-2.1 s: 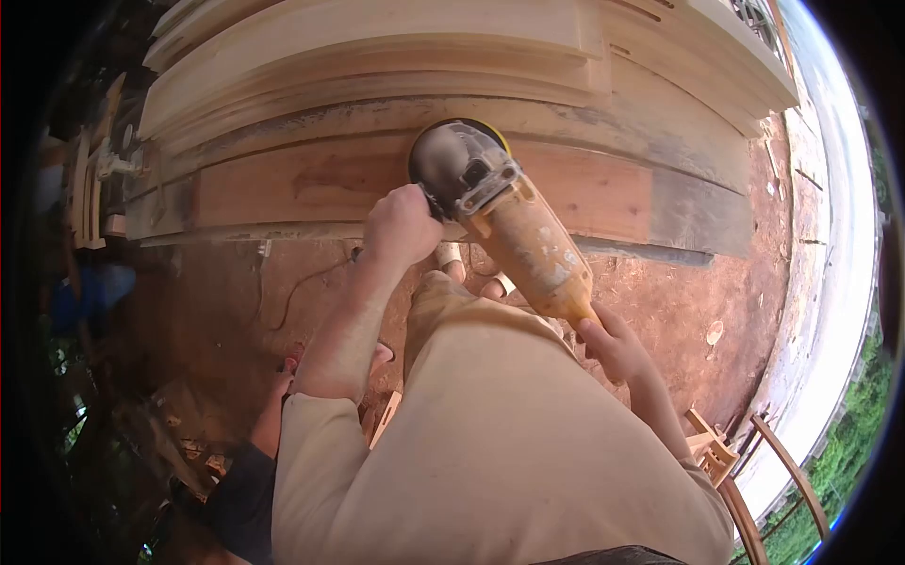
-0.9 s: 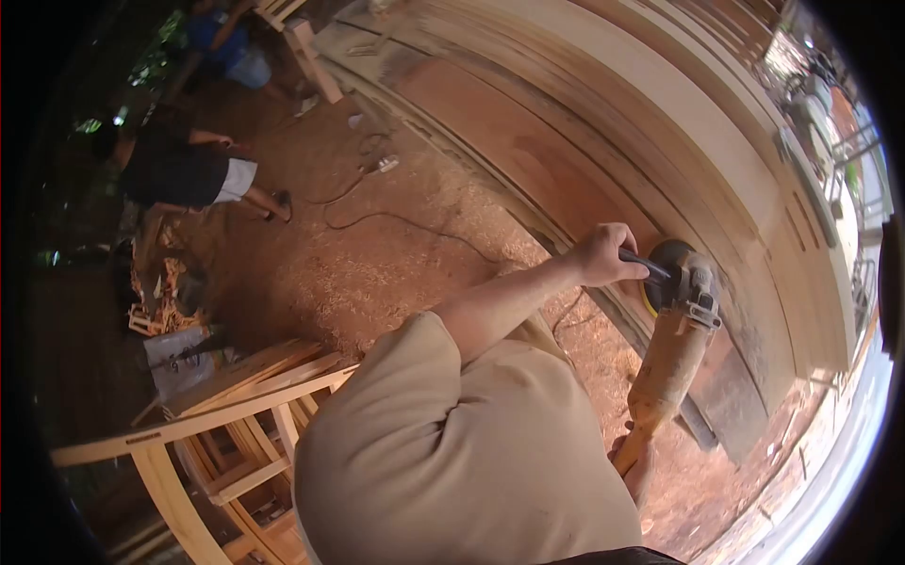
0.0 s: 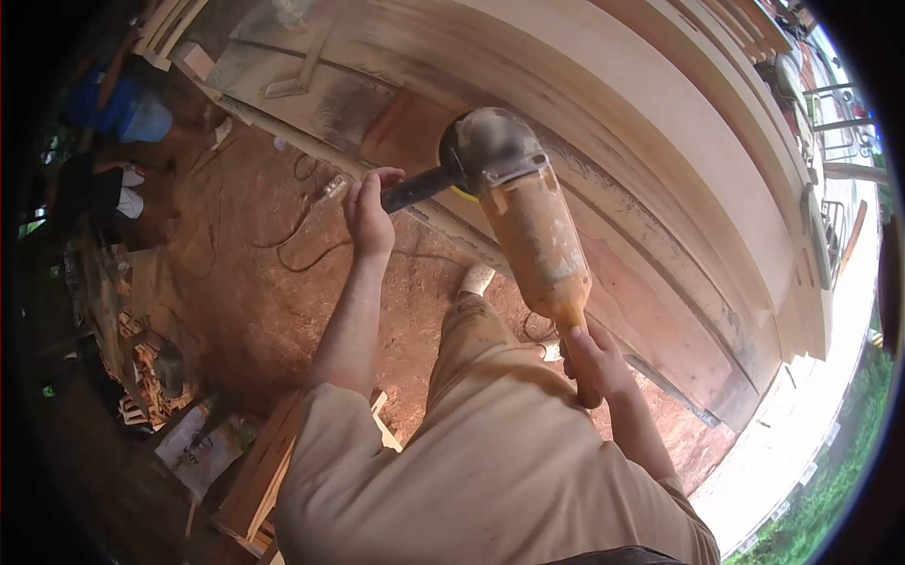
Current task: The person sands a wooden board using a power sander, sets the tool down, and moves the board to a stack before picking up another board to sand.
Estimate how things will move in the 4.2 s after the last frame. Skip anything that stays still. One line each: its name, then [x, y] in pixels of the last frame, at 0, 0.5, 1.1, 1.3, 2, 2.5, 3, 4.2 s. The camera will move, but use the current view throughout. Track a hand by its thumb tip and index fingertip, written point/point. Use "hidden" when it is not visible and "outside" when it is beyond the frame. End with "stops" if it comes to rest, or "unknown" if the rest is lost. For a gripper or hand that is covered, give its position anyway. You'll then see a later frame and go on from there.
yellow power sander: [526, 219] [467, 180] [576, 261] [620, 315] [657, 365] [695, 422] [694, 416] [583, 285]
left hand: [370, 169]/[397, 168] [323, 140]/[344, 141] [477, 205]/[441, 239] [545, 263]/[505, 284] [638, 298]/[601, 301] [705, 368]/[679, 355] [700, 368]/[688, 343] [524, 238]/[520, 228]
right hand: [575, 320]/[561, 326] [521, 271]/[511, 277] [601, 367]/[589, 358] [622, 410]/[608, 400] [625, 451]/[613, 439] [656, 482]/[638, 472] [648, 474]/[635, 466] [598, 393]/[584, 388]

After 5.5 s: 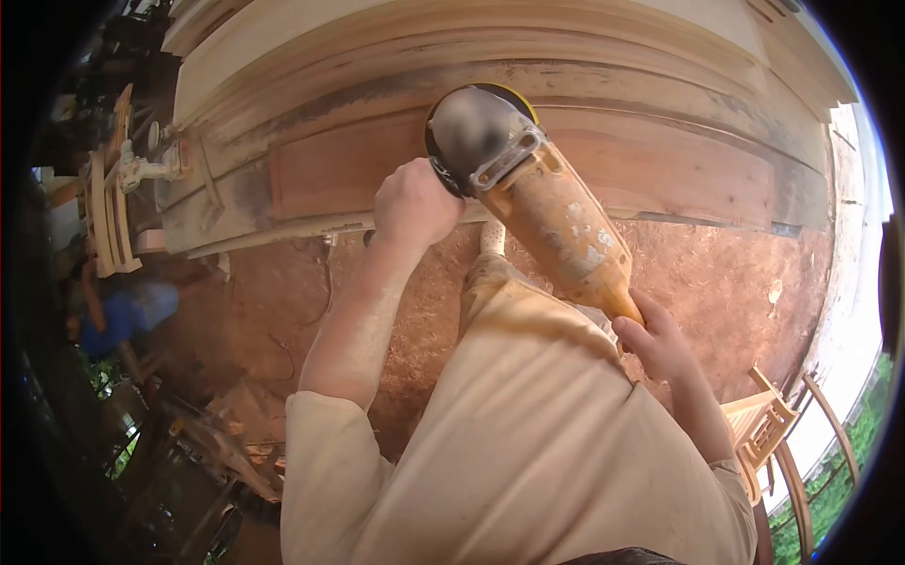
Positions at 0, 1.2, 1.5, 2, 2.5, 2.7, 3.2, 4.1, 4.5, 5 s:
yellow power sander: [534, 202] [684, 225] [739, 239] [691, 230] [426, 197] [353, 201] [289, 227] [531, 254] [647, 280] [709, 307]
left hand: [448, 185]/[437, 185] [632, 171]/[616, 158] [707, 174]/[701, 163] [642, 169]/[640, 159] [354, 192]/[355, 187] [301, 208]/[301, 204] [260, 240]/[261, 236] [451, 253]/[444, 251] [593, 268]/[582, 266] [678, 265]/[672, 251]
right hand: [614, 319]/[607, 297] [689, 346]/[675, 335] [727, 340]/[710, 332] [681, 344]/[666, 336] [507, 304]/[506, 297] [432, 283]/[442, 277] [334, 279]/[355, 263] [616, 345]/[612, 321] [670, 382]/[664, 358] [688, 397]/[679, 389]

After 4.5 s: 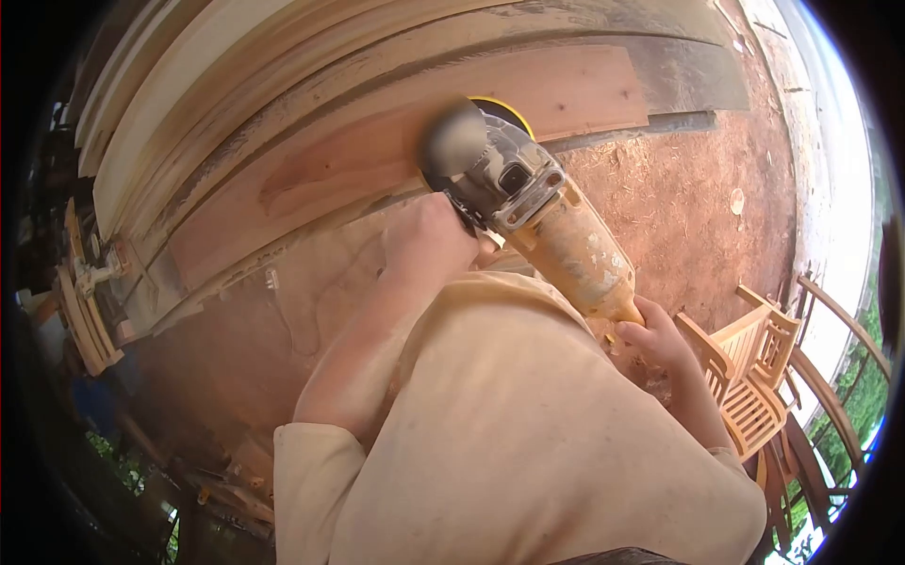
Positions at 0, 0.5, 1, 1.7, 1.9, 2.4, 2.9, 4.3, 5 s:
yellow power sander: [546, 223] [639, 231] [672, 224] [486, 273] [480, 269] [339, 275] [298, 286] [495, 219] [533, 204]
left hand: [471, 229]/[462, 230] [578, 196]/[568, 184] [626, 179]/[617, 167] [407, 265]/[396, 262] [397, 272]/[387, 270] [289, 288]/[283, 280] [259, 294]/[254, 288] [418, 207]/[407, 209] [467, 155]/[458, 149]
right hand: [616, 324]/[606, 300] [651, 335]/[641, 329] [665, 329]/[653, 327] [544, 374]/[546, 353] [560, 363]/[555, 338] [442, 345]/[453, 328] [379, 339]/[397, 310] [582, 326]/[574, 311] [559, 325]/[552, 318]

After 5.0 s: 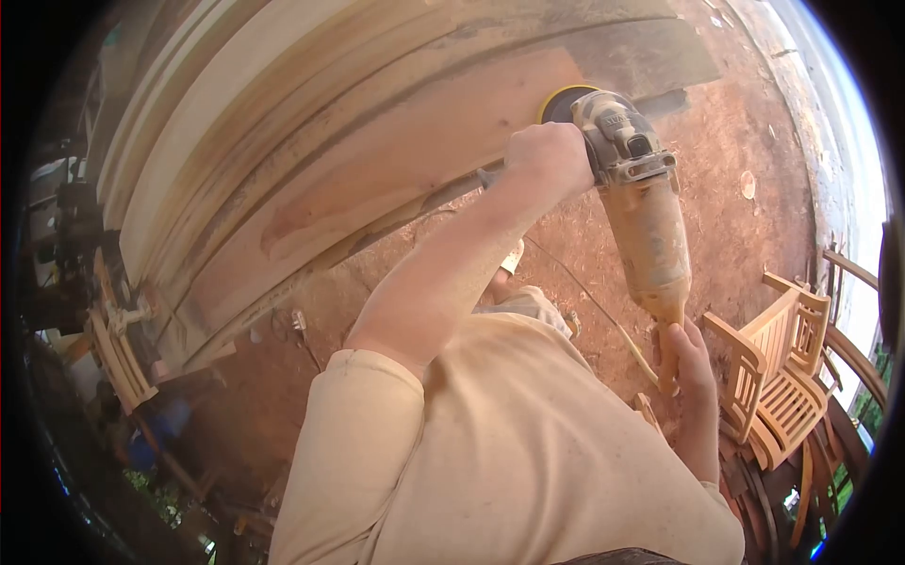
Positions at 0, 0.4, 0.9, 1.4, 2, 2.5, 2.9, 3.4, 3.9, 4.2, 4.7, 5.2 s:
yellow power sander: [641, 209] [578, 241] [375, 298] [264, 328] [280, 318] [412, 250] [544, 207] [657, 183] [652, 189] [564, 241] [365, 283] [264, 328]
left hand: [577, 164]/[562, 159] [501, 211]/[489, 209] [318, 306]/[315, 307] [241, 333]/[241, 333] [254, 329]/[250, 323] [353, 247]/[343, 248] [463, 187]/[447, 187] [604, 135]/[584, 130] [593, 129]/[592, 121] [481, 209]/[476, 205] [313, 293]/[312, 291] [244, 339]/[241, 336]
right hand: [673, 320]/[656, 317] [625, 348]/[612, 340] [459, 374]/[466, 351] [315, 372]/[339, 353] [325, 363]/[354, 345] [500, 347]/[509, 322] [607, 321]/[600, 305] [685, 296]/[670, 297] [666, 300]/[646, 304] [603, 357]/[588, 350] [449, 356]/[458, 339] [298, 354]/[329, 342]

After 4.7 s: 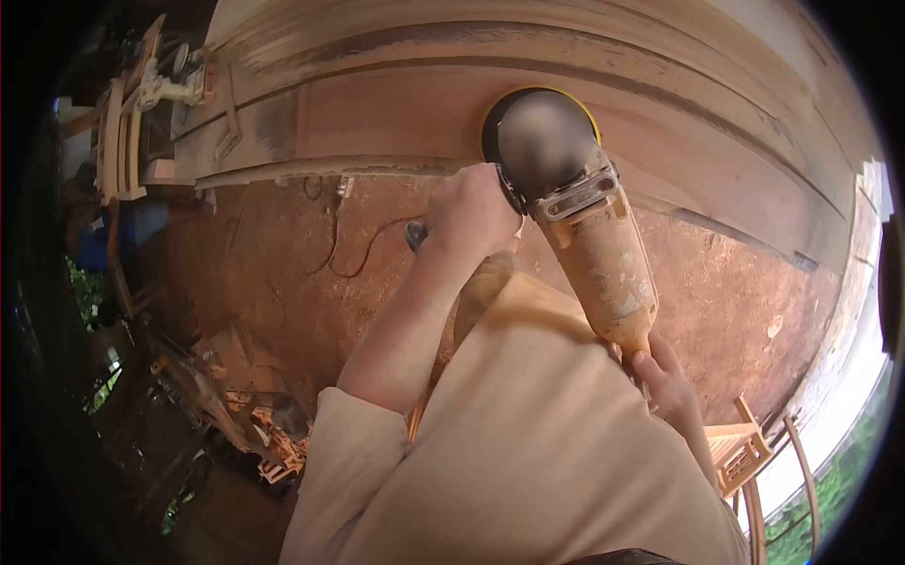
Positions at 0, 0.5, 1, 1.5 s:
yellow power sander: [584, 230] [388, 189] [505, 211] [700, 297]
left hand: [506, 195]/[498, 191] [330, 184]/[324, 179] [429, 194]/[418, 189] [680, 260]/[666, 247]
right hand: [634, 349]/[620, 330] [464, 258]/[484, 256] [583, 308]/[585, 301] [695, 397]/[682, 378]

